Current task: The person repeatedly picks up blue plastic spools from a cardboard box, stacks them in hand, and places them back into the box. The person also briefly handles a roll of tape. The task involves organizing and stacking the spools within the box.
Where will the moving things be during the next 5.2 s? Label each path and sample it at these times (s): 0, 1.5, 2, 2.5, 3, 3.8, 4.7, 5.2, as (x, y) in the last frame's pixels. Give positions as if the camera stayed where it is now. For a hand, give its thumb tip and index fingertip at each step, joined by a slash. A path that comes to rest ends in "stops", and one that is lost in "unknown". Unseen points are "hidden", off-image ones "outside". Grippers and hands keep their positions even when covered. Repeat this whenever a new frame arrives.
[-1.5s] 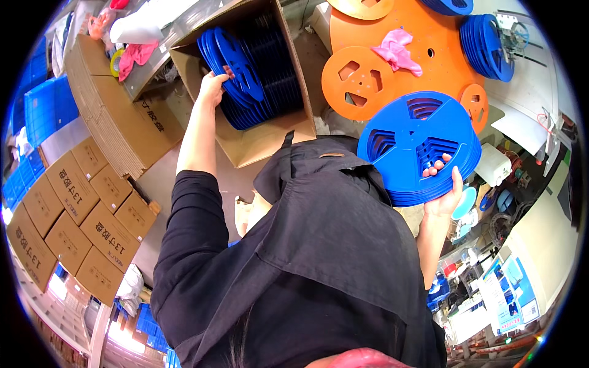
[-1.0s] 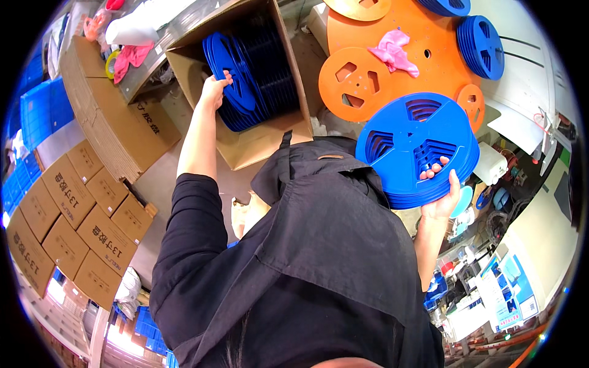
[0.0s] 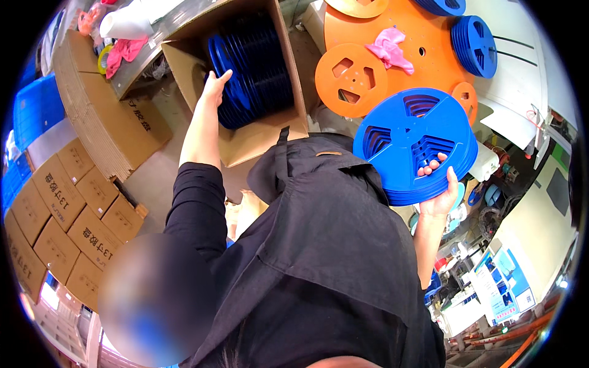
stack of blue plastic spools: (415, 145) (400, 161) (392, 162) (397, 134) (372, 125) (272, 88) (389, 121) (349, 118)
left hand: (231, 71)/(223, 68) (244, 162)/(248, 138) (227, 174)/(237, 142) (258, 148)/(241, 136) (294, 158)/(306, 146) (213, 132)/(217, 112) (238, 142)/(227, 131) (289, 177)/(295, 159)
right hand: (452, 168)/(441, 155) (460, 158)/(437, 133) (471, 178)/(450, 158) (485, 215)/(469, 199) (498, 144)/(446, 92) (450, 133)/(435, 120) (473, 181)/(464, 143) (473, 140)/(449, 106)

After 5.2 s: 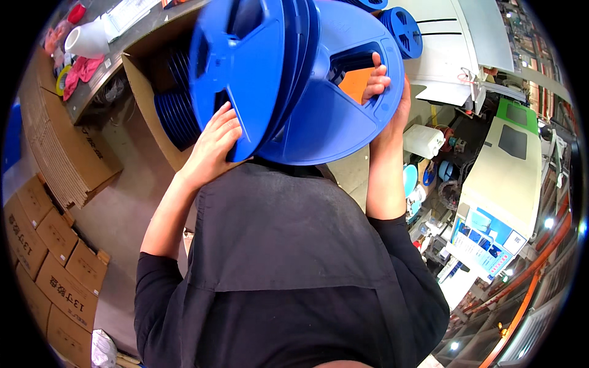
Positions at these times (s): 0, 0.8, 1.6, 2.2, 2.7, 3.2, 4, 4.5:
stack of blue plastic spools: (294, 78) (282, 74) (200, 79) (193, 83) (192, 82) (257, 68) (216, 89) (186, 90)
left hand: (247, 150)/(251, 125) (252, 137)/(251, 115) (147, 132)/(150, 113) (142, 119)/(152, 98) (213, 126)/(201, 110) (244, 136)/(253, 115) (184, 129)/(186, 106) (146, 154)/(140, 125)
right hand: (405, 74)/(376, 55) (370, 37)/(339, 31) (373, 85)/(357, 84) (411, 98)/(392, 83) (414, 103)/(399, 85) (408, 79)/(384, 63) (386, 77)/(365, 74) (378, 86)/(361, 80)

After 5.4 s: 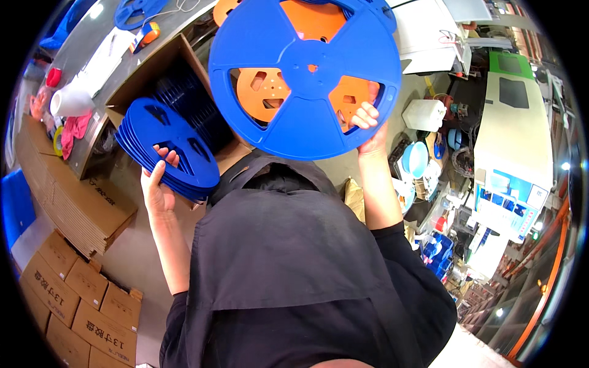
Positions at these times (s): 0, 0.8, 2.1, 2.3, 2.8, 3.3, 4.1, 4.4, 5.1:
stack of blue plastic spools: (170, 149) (208, 109) (164, 142) (161, 145) (160, 158) (154, 148) (154, 131) stops
left hand: (162, 162)/(156, 147) (206, 113)/(207, 110) (129, 186)/(129, 178) (128, 186)/(128, 179) (153, 157)/(155, 152) (147, 144)/(147, 142) (147, 122)/(146, 123) (146, 125)/(146, 125) (150, 130)/(150, 129)
right hand: (383, 100)/(371, 84) (219, 129)/(212, 103) (303, 122)/(287, 127) (296, 128)/(281, 133) (297, 140)/(287, 145) stops

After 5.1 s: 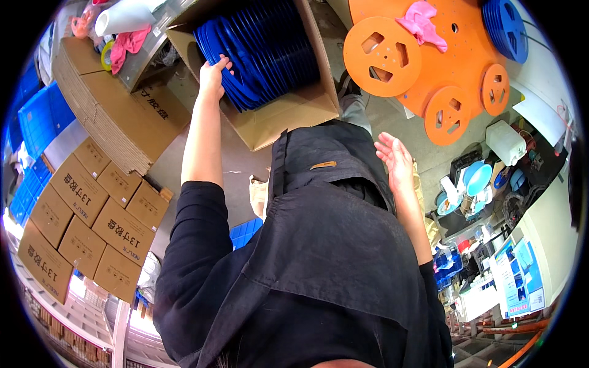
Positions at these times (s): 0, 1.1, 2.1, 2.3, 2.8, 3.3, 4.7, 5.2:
stack of blue plastic spools: outside outside outside outside outside outside (378, 29) (352, 43)
left hand: (224, 58)/(224, 55) (215, 61)/(215, 58) (220, 59)/(214, 57) (220, 76)/(206, 77) (268, 123)/(269, 119) (305, 131)/(299, 127) (252, 117)/(252, 110) (211, 118)/(204, 105)

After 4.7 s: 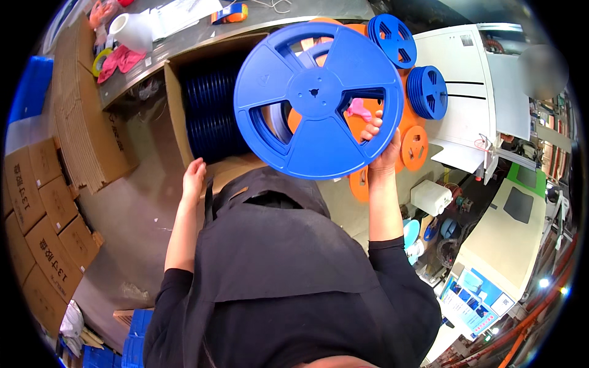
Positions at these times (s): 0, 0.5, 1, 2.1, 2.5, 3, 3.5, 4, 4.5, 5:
stack of blue plastic spools: (318, 99) (302, 103) (303, 98) (316, 118) (327, 103) (313, 91) (219, 123) (220, 112) (152, 145) (204, 116)
left hand: (204, 165)/(204, 160) (179, 148)/(175, 136) (216, 121)/(213, 106) (158, 140)/(198, 112) (131, 173)/(168, 134) (198, 137)/(190, 121) (200, 156)/(233, 133) (176, 137)/(215, 115) (132, 190)/(167, 147) (214, 135)/(220, 113)
right hand: (397, 123)/(379, 111) (397, 145)/(376, 132) (370, 125)/(352, 109) (357, 122)/(344, 109) (407, 140)/(394, 114) (372, 127)/(354, 100) (342, 155)/(348, 115) (396, 132)/(376, 115) (411, 150)/(404, 128) (280, 161)/(263, 116)

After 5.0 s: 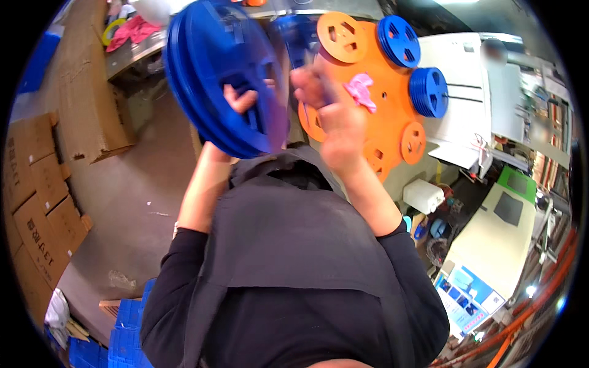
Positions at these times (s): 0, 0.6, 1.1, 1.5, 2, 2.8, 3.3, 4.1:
stack of blue plastic spools: (235, 78) (240, 85) (235, 87) (204, 101) (198, 89) (196, 79) (194, 82) (207, 69)
left hand: (250, 92)/(253, 76) (232, 99)/(271, 87) (225, 90)/(250, 80) (216, 104)/(215, 97) (205, 98)/(203, 96) (205, 82)/(202, 83) (199, 78)/(199, 81) (193, 97)/(181, 84)
right hand: (336, 106)/(319, 70) (322, 104)/(335, 64) (359, 105)/(356, 96) (324, 124)/(323, 119) (310, 129)/(322, 114) stops

